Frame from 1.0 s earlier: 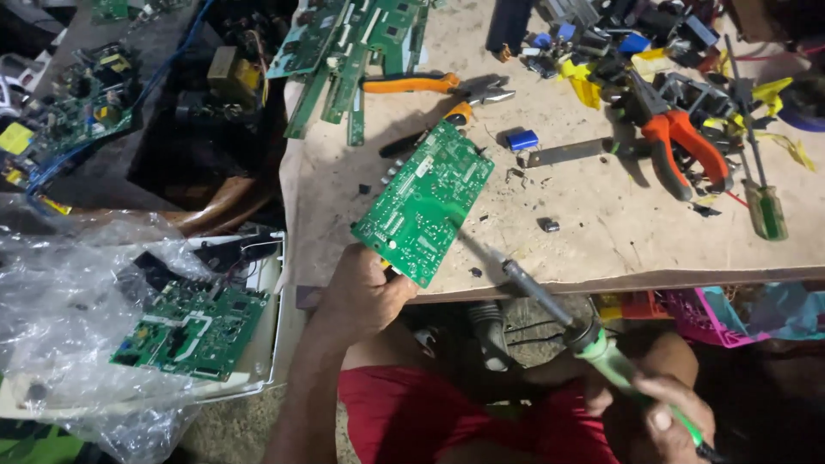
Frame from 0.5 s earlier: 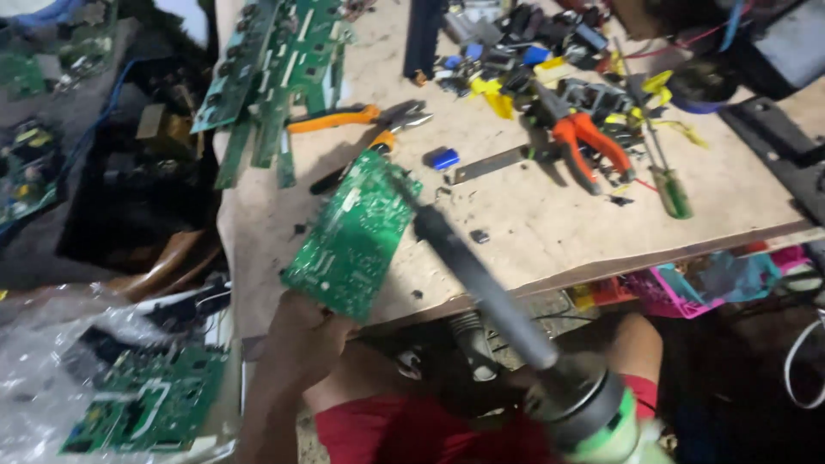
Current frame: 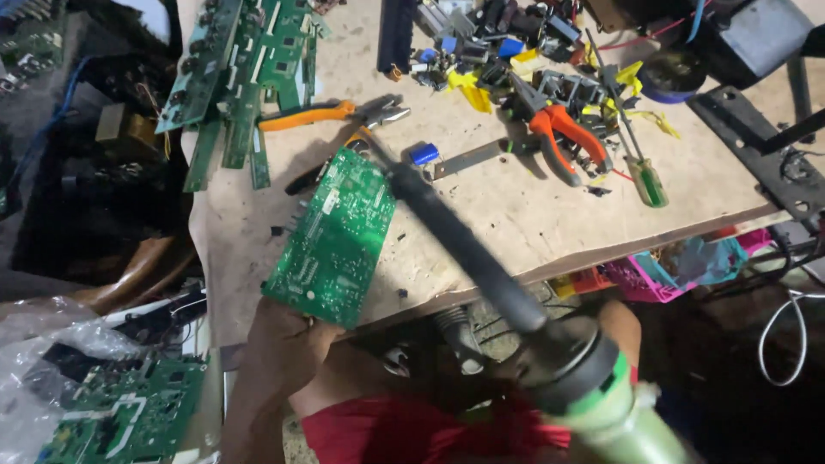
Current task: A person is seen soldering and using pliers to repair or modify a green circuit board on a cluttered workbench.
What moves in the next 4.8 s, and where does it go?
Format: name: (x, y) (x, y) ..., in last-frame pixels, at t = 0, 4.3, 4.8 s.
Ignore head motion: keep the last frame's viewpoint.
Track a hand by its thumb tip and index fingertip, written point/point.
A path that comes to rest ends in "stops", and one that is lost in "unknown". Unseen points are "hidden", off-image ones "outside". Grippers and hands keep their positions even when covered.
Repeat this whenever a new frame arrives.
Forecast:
green-handled soldering iron: (580, 380) outside hidden
right hand: (672, 454)/(666, 415) outside outside

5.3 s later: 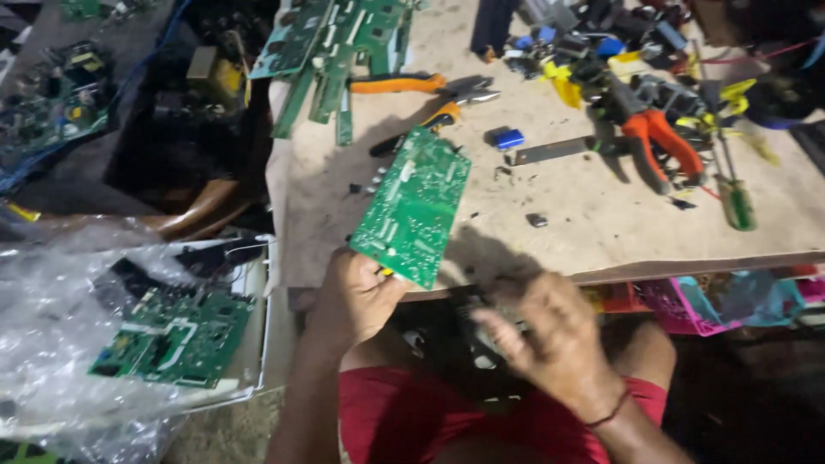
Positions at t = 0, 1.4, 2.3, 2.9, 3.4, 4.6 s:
green circuit board: (412, 206) (437, 215) (446, 209) (451, 224) (442, 225) (425, 234)
black cylindrical capacitor: hidden (457, 260) (460, 257) (458, 275) (452, 277) (426, 300)
left hand: (403, 271)/(392, 284) (425, 322)/(408, 314) (420, 266)/(412, 250) (422, 292)/(421, 261) (410, 288)/(411, 260) (386, 299)/(390, 250)
right hand: (479, 316)/(510, 310) (457, 275)/(457, 269) (451, 268)/(465, 254) (454, 294)/(458, 290) (452, 298)/(465, 289) (426, 317)/(433, 304)

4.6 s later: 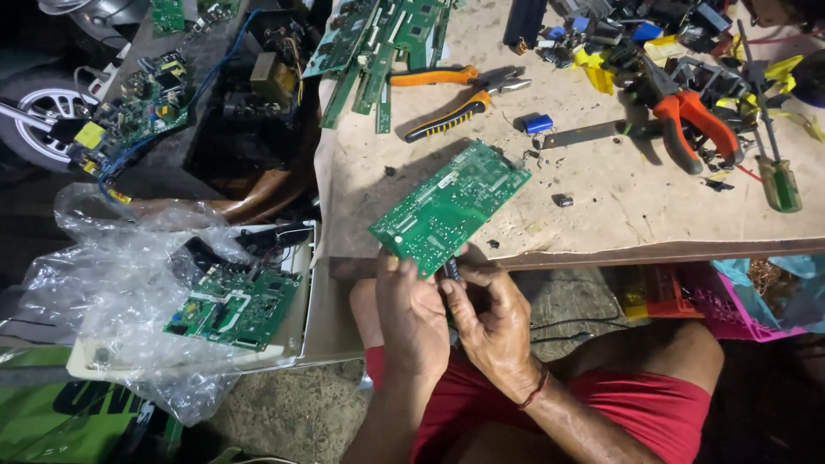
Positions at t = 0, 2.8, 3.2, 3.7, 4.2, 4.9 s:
green circuit board: (450, 206) (534, 131) (535, 146) (539, 155) (396, 90) (559, 160)
green-handled soldering iron: hidden (620, 324) (581, 312) (586, 324) (678, 357) (707, 374)
black cylindrical capacitor: (451, 271) hidden hidden hidden (387, 195) (495, 217)
left hand: (414, 262)/(419, 222) (472, 136)/(487, 147) (487, 155)/(497, 175) (495, 157)/(502, 165) (322, 136)/(334, 123) (483, 134)/(482, 155)
right hand: (451, 286)/(457, 275) (652, 370)/(653, 345) (590, 359)/(599, 336) (597, 373)/(606, 350) (701, 383)/(659, 369) (730, 401)/(671, 386)

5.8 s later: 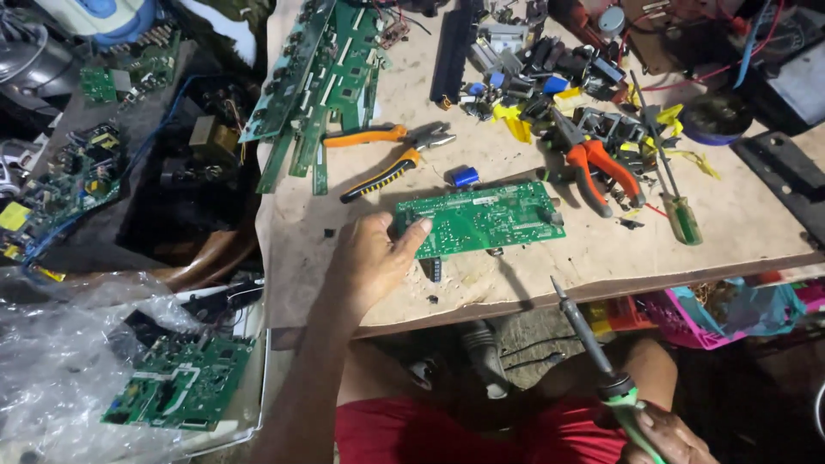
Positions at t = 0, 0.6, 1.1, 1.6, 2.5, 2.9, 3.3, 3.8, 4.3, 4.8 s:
green circuit board: (480, 218) (488, 213) (488, 213) (488, 213) (489, 221) (487, 225) (488, 223) (498, 229) (525, 242) (522, 240)
green-handled soldering iron: (619, 393) (626, 411) (619, 400) (629, 387) (604, 121) (571, 113) (568, 123) (557, 108) (616, 136) (656, 350)
red-orange long-nose pliers: (588, 155) (588, 155) (588, 155) (588, 155) (584, 153) (562, 160) (563, 168) (528, 190) stops
black cylindrical capacitor: (436, 269) (442, 264) (442, 264) (442, 264) (441, 271) (440, 271) (445, 268) (450, 263) (455, 259) (456, 260)
left hand: (429, 222)/(397, 255) (438, 173)/(457, 174) (452, 171)/(443, 176) (391, 176)/(410, 174) (422, 225)/(419, 221) (419, 230)/(416, 226) (421, 225)/(415, 220) (430, 212)/(429, 208) (455, 204)/(453, 207) (389, 235)/(394, 233)
right hand: (626, 377)/(598, 372) (622, 374)/(597, 365) (620, 367)/(595, 354) (685, 425)/(659, 396) (579, 188)/(588, 127) (577, 192)/(577, 130) (598, 200)/(576, 137) (569, 174)/(563, 120) (616, 214)/(619, 160) (673, 409)/(682, 388)

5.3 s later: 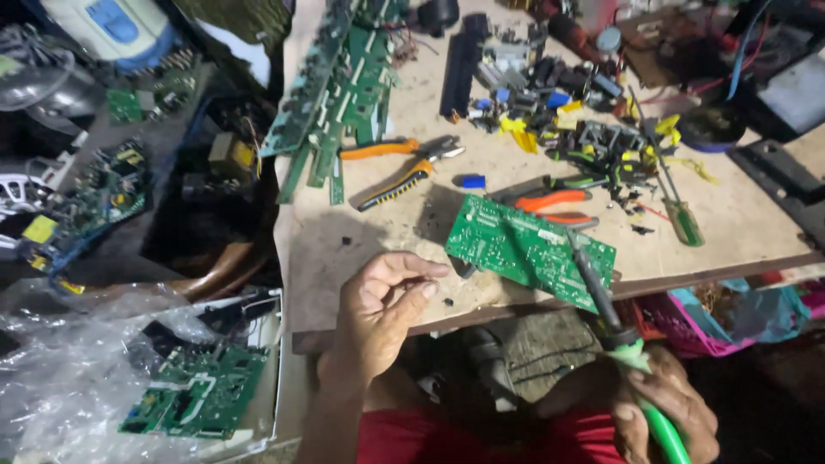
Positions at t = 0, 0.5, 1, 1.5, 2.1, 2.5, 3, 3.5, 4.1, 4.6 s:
green-handled soldering iron: (624, 345) (634, 383) (633, 389) (597, 398) (551, 369) (550, 361) (546, 358) (540, 352) (539, 347) (556, 346)
left hand: (430, 282)/(431, 267) (425, 251)/(425, 245) (426, 230)/(431, 222) (446, 265)/(445, 255) (451, 265)/(443, 256) (451, 264)/(444, 257) (452, 265)/(445, 260) stops
right hand: (628, 400)/(638, 377) (643, 442)/(652, 416) (633, 437)/(651, 423) outside/(607, 436) (553, 420)/(554, 395) (555, 411)/(554, 387) (551, 406)/(550, 384) (546, 402)/(544, 379) (543, 395)/(543, 373) (575, 385)/(576, 364)

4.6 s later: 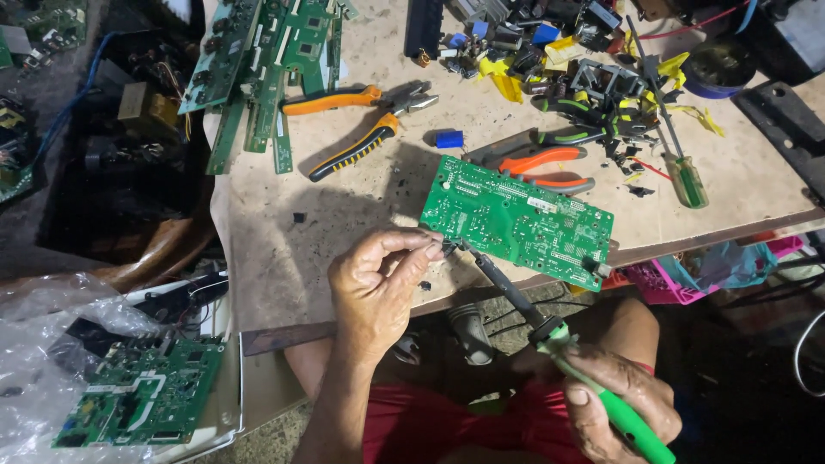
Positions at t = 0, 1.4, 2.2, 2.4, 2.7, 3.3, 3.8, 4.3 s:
right hand: (575, 380)/(575, 354) (565, 390)/(568, 362) (576, 395)/(579, 366) (565, 390)/(565, 361) (560, 395)/(559, 364) (555, 396)/(557, 366) (588, 373)/(587, 348) (600, 368)/(592, 339)

